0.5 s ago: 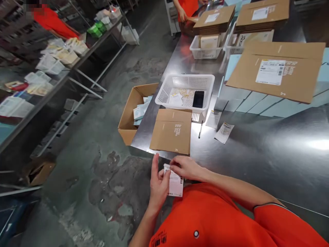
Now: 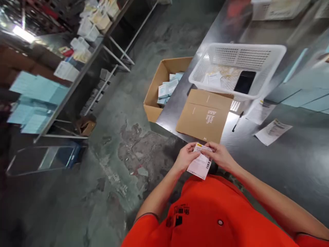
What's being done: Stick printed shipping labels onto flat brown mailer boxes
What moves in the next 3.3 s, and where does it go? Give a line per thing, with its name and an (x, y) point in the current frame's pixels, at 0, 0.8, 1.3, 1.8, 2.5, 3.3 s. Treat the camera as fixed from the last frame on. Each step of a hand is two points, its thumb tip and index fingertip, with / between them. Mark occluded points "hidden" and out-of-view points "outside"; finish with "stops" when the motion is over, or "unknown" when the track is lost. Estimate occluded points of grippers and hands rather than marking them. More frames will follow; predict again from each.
small flat brown mailer box: (205, 115) (205, 115) (204, 118) (227, 106) (326, 57) (326, 57)
strip of shipping labels: (200, 161) (179, 152) (188, 139) (205, 151) (193, 157) (200, 156)
white printed shipping label: hidden (198, 122) (203, 127) hidden hidden outside
left hand: (201, 154)/(197, 145) (177, 156)/(179, 156) (181, 146)/(182, 146) (203, 159)/(202, 162) (198, 144)/(197, 147) (205, 148)/(204, 148)
right hand: (200, 150)/(202, 152) (194, 115)/(198, 107) (221, 134)/(223, 135) unknown

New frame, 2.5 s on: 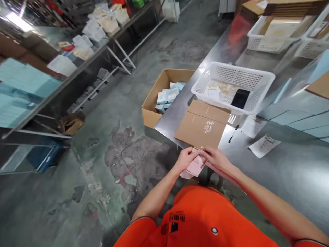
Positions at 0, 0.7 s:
left hand: (200, 152)/(198, 155) (206, 157)/(204, 157)
right hand: (200, 152)/(203, 157) outside

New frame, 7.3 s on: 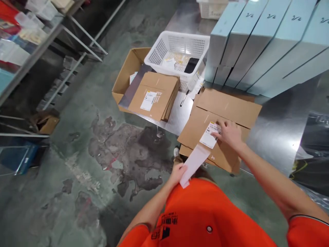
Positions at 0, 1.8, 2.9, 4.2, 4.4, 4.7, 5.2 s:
small flat brown mailer box: (154, 95) (157, 95) (161, 95) stops
white printed shipping label: (149, 101) (154, 101) (166, 105) stops
left hand: (188, 166)/(184, 172) (145, 110)/(138, 108) (155, 116)/(150, 105) (159, 101)/(158, 93) (157, 100)/(158, 93) (157, 100)/(158, 94) (156, 104)/(152, 93)
right hand: (215, 130)/(221, 122) (240, 118)/(241, 114) (166, 95)/(166, 92) (163, 94)/(166, 95) (164, 94)/(166, 95) (164, 91)/(167, 93) (162, 95)/(163, 95)

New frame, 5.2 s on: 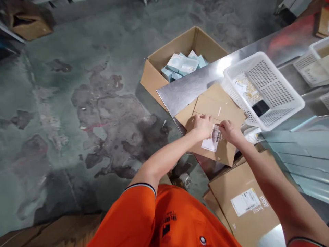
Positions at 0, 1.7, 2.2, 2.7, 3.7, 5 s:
large flat brown mailer box: (249, 199) (249, 198) outside outside stops
white printed shipping label: (212, 139) outside outside outside (243, 213) (238, 208)
white printed shipping label: (245, 202) (245, 202) outside outside stops
left hand: (209, 135)/(210, 118) (222, 197)/(218, 184) outside outside/(285, 228) (230, 212)/(231, 209) (212, 232)/(223, 222)
right hand: (218, 127)/(218, 127) outside outside outside (242, 198)/(244, 198) (236, 198)/(238, 183)

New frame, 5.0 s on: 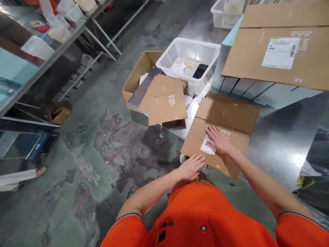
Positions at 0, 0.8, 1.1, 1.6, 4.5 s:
large flat brown mailer box: (221, 132) (224, 138) (224, 140) (225, 139) (174, 23)
right hand: (209, 139)/(208, 129) (189, 166)/(188, 153) (216, 145)/(219, 134) (212, 145)/(219, 134) (210, 136)/(216, 134)

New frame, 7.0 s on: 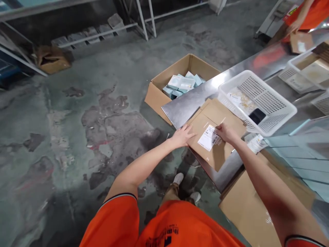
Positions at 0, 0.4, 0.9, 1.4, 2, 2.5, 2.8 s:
white printed shipping label: (209, 138) (208, 141) (207, 146) (244, 193) outside (255, 216) (254, 216)
left hand: (187, 146)/(197, 133) (190, 148)/(197, 132) (190, 149)/(198, 134) (241, 176)/(228, 154) outside unknown

